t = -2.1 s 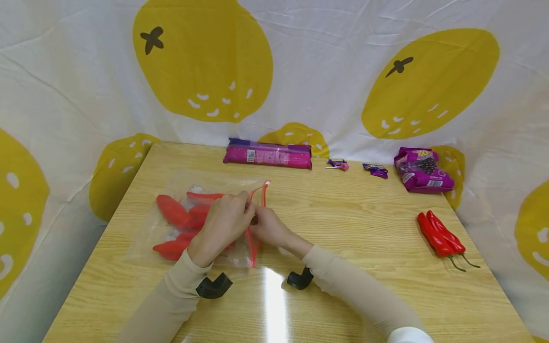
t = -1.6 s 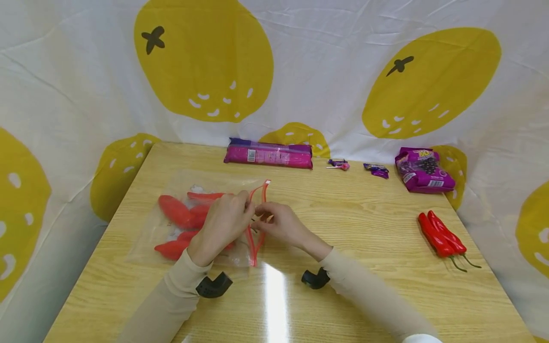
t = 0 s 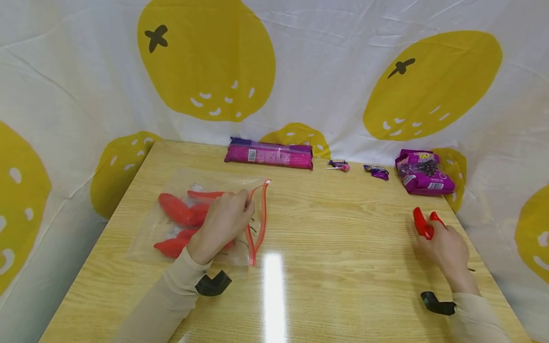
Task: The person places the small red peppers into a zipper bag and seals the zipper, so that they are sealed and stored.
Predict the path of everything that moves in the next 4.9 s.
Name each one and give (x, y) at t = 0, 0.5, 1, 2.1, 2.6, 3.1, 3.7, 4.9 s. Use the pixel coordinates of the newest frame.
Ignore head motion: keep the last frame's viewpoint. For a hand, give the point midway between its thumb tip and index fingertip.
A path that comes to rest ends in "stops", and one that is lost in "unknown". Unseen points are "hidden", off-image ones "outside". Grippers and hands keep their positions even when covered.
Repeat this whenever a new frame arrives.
small red pepper: (423, 225) (306, 211) (255, 220) hidden hidden hidden hidden hidden
small red pepper: (437, 221) (437, 221) (437, 221) (437, 221) (437, 221) (437, 221) (436, 225) (283, 216)
right hand: (425, 232) (316, 215) (255, 223) (244, 211) (264, 208) (396, 209) (445, 240) (298, 220)

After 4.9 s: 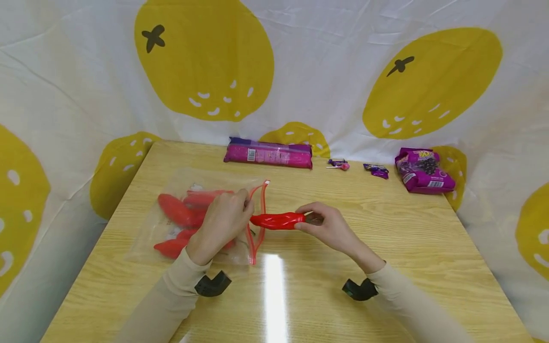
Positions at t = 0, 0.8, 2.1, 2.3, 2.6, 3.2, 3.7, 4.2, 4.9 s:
clear zipper bag with red seal: (202, 222) (202, 223) (202, 222) (202, 222) (206, 224) (248, 238) (284, 227) (296, 202) (284, 201)
left hand: (246, 207) (245, 205) (245, 206) (246, 207) (249, 211) (264, 232) (252, 253) (232, 178) (213, 165)
right hand: (297, 221) (247, 226) (261, 217) (273, 203) (269, 203) (306, 213) (345, 194) (370, 169) (357, 174)

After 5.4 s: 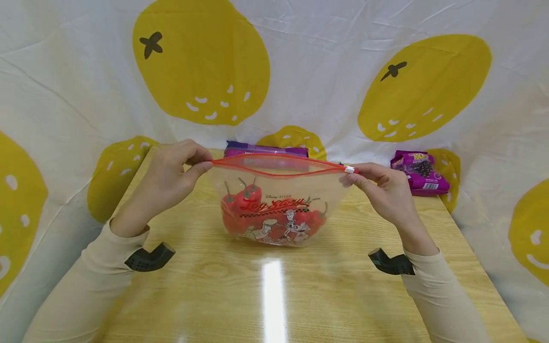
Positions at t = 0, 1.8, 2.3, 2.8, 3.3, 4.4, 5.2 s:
clear zipper bag with red seal: (278, 202) (286, 205) (286, 203) (285, 207) stops
right hand: (350, 176) (364, 179) (363, 179) (356, 182) (356, 186) (346, 184) (357, 183)

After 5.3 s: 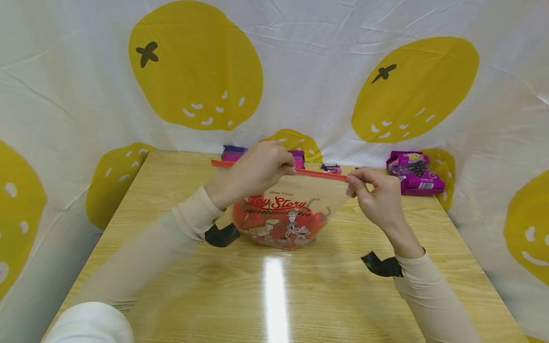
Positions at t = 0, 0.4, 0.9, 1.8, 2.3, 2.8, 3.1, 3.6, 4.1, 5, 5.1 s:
clear zipper bag with red seal: (281, 208) (287, 207) (291, 206) (291, 206) (291, 208) (292, 218) (289, 219) (290, 213) (272, 220) stops
left hand: (293, 173) (276, 169) (255, 165) (230, 165) (245, 170) (244, 187) (262, 202) (237, 195) (231, 192) (221, 209) (220, 223)
right hand: (349, 182) (355, 180) (358, 180) (359, 180) (337, 174) (311, 191) (313, 187) (343, 189) (318, 213) (314, 220) (316, 228)

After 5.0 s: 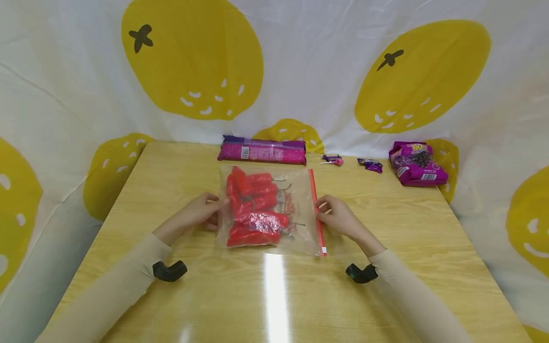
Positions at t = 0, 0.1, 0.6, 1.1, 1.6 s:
left hand: (221, 202) (220, 216) (209, 245) (204, 256) (204, 241)
right hand: (315, 213) (317, 221) (318, 243) stops

